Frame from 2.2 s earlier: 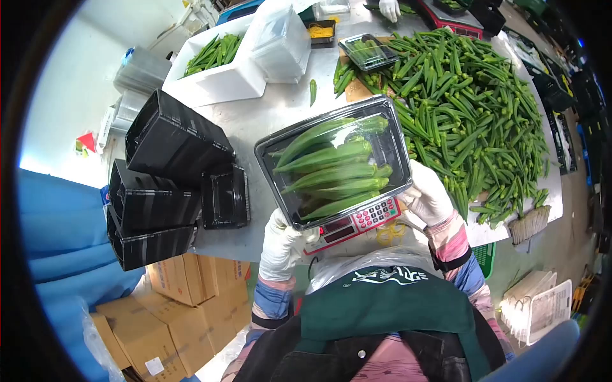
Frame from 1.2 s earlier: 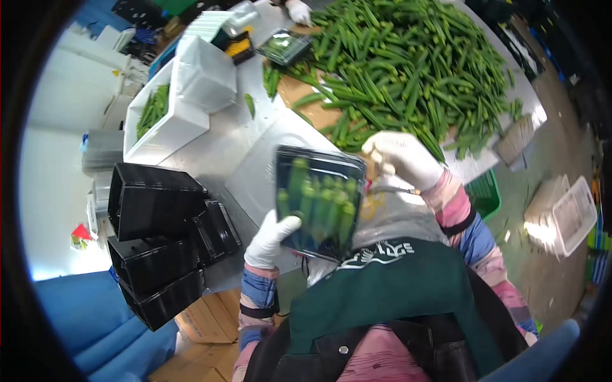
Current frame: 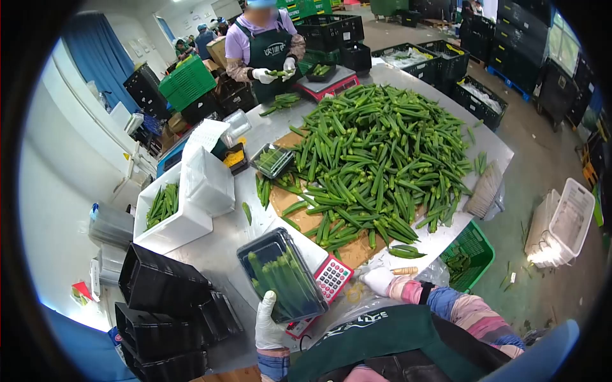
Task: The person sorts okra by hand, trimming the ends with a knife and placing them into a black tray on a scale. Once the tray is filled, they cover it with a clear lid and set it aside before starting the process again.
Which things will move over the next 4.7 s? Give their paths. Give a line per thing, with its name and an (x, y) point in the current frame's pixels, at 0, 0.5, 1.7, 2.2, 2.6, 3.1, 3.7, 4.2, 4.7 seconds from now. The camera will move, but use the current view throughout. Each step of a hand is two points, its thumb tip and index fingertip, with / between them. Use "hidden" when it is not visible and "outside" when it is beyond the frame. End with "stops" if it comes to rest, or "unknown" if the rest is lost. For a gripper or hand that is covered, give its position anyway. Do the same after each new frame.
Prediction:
black tray of okra with clear lid: (281, 276) (294, 280) (347, 276) (335, 285) (281, 240) (276, 152) (273, 147) stops
open black plastic tray: (222, 315) (222, 315) (222, 315) (222, 315) (222, 315) (222, 315) (222, 315) (223, 316) (260, 269)
yellow rubber band: hidden (354, 291) (307, 208) (331, 303) hidden hidden hidden hidden hidden
left hand: (268, 293)/(280, 285) (285, 302)/(292, 285) (324, 294)/(324, 263) (310, 297)/(313, 275) (264, 257)/(270, 247) (268, 157)/(272, 159) (222, 310)/(216, 308) (221, 318)/(223, 319) (266, 290)/(263, 287)
right hand: (366, 283)/(365, 281) (360, 283)/(361, 280) (323, 197)/(307, 205) (378, 325)/(377, 317) (366, 241)/(360, 243) (365, 248)/(361, 251) (349, 266)/(349, 266) (404, 276)/(405, 274) (421, 240)/(422, 239)

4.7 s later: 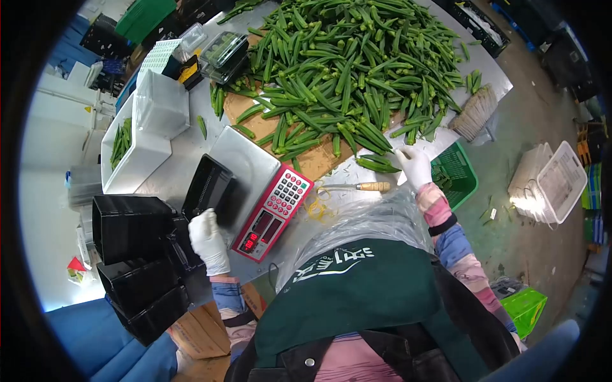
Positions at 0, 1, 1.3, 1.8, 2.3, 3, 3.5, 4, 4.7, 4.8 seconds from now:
bunch of okra pods: hidden hidden hidden hidden hidden hidden hidden (355, 53) (302, 120) (302, 128)
left hand: (213, 214)/(209, 210) (347, 165)/(342, 149) (354, 180)/(348, 166) (358, 193)/(351, 180) (360, 189)/(353, 177) (346, 165)/(339, 154) (335, 157)/(329, 147) (342, 143)/(336, 133) (313, 113)/(316, 108) (315, 124)/(316, 118)
right hand: (395, 153)/(397, 151) (396, 173)/(393, 164) (451, 148)/(451, 145) (421, 67)/(421, 62) (411, 77)/(412, 69) (385, 45)/(385, 38) (334, 31)/(340, 31) (369, 71)/(365, 72) (361, 64)/(362, 67) (371, 42)/(379, 35)

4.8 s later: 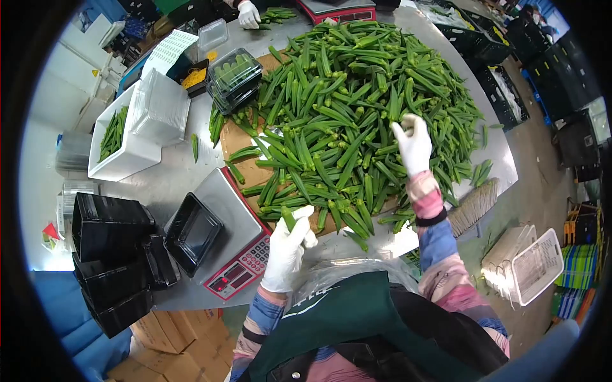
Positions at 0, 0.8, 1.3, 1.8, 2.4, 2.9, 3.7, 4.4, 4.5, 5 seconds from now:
bunch of okra pods: (290, 220) (306, 236) (316, 240) (308, 241) (310, 241) (299, 240) (312, 225) (292, 233) (290, 234) (286, 224)
green okra pod: hidden (391, 166) (437, 191) hidden hidden hidden hidden hidden hidden hidden
left hand: (303, 221)/(307, 210) (320, 238)/(326, 230) (329, 244)/(336, 237) (323, 244)/(330, 238) (323, 243)/(330, 237) (311, 241)/(318, 236) (322, 230)/(319, 211) (301, 237)/(303, 230) (303, 238)/(303, 228) (301, 223)/(305, 212)
right hand: (393, 126)/(405, 119) (405, 174)/(395, 171) (436, 186)/(433, 189) (402, 138)/(407, 152) (417, 114)/(417, 109) (397, 60)/(393, 63) (320, 214)/(324, 208) (339, 68)/(337, 64) (343, 67)/(337, 67) (311, 214)/(310, 207)

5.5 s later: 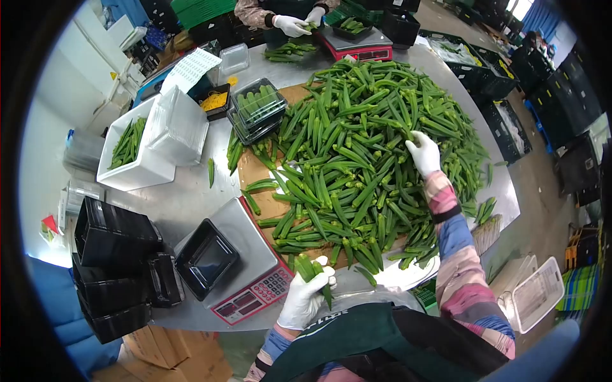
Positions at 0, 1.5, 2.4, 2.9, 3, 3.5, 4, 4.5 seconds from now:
bunch of okra pods: (310, 272) (307, 278) (345, 280) (304, 261) (303, 261) (303, 257) (294, 265) (292, 269)
left hand: (324, 275)/(322, 258) (326, 280)/(322, 267) (335, 276)/(336, 268) (312, 260)/(310, 240) (313, 259)/(310, 239) (321, 262)/(314, 239) (313, 268)/(308, 253) (311, 272)/(307, 258)
right hand: (406, 142)/(412, 133) (409, 115)/(414, 106) (342, 254)/(334, 248) (342, 250)/(333, 237) (338, 254)/(330, 238) (330, 272)/(323, 263) (365, 155)/(369, 143) (361, 159)/(368, 147)

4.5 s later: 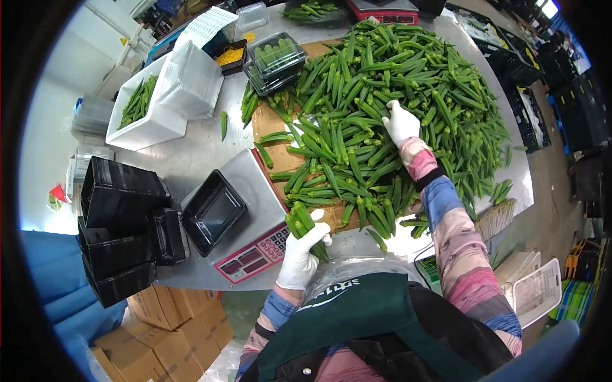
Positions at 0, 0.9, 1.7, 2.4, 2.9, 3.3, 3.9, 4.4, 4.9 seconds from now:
knife with wooden handle: (350, 263) (350, 263) (350, 263) (350, 263) (355, 271) (410, 261) (476, 285) (468, 295) (455, 306)
bunch of okra pods: (302, 224) (305, 215) (308, 212) (291, 221) (295, 244) (351, 250) (453, 284) (436, 279) (430, 294)
left hand: (322, 228)/(319, 214) (320, 216)/(321, 197) (316, 217)/(321, 196) (303, 223)/(303, 208) (307, 246)/(307, 230) (360, 255)/(362, 239) (445, 297)/(453, 272) (428, 287)/(429, 271) (419, 308)/(425, 286)
right hand: (382, 117)/(390, 105) (355, 204)/(352, 185) (344, 222)/(339, 211) (381, 247)/(388, 241) (361, 261)/(363, 254) (390, 256)/(394, 243) (447, 272)/(453, 267) (437, 287)/(444, 283) (432, 303)/(439, 294)

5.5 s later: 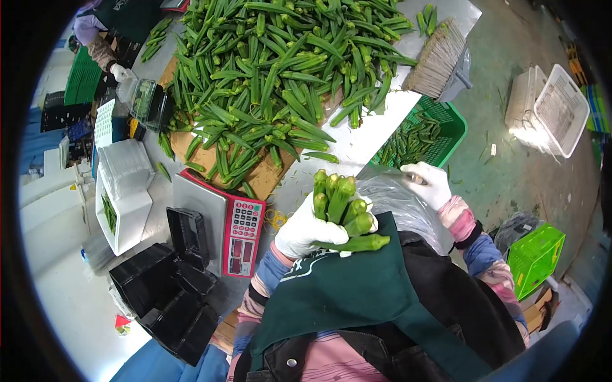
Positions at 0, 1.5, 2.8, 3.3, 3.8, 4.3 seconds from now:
knife with wooden handle: (398, 174) (315, 159) (295, 182) stops
bunch of okra pods: (342, 207) (262, 213) (178, 243) stops
green okra pod: hidden hidden (304, 115) (358, 134) hidden hidden
green okra pod: hidden hidden (217, 108) (217, 108) (217, 108) (233, 111)
left hand: (345, 236)/(361, 195) (284, 230)/(269, 194) (245, 196)/(230, 184) (277, 184)/(273, 170) (284, 181)/(281, 167) (283, 178)/(282, 164)
right hand: (406, 184)/(405, 169) (324, 171)/(323, 158) (309, 112)/(306, 132) (361, 128)/(359, 139) (321, 89)/(327, 76) (328, 108)/(319, 126)

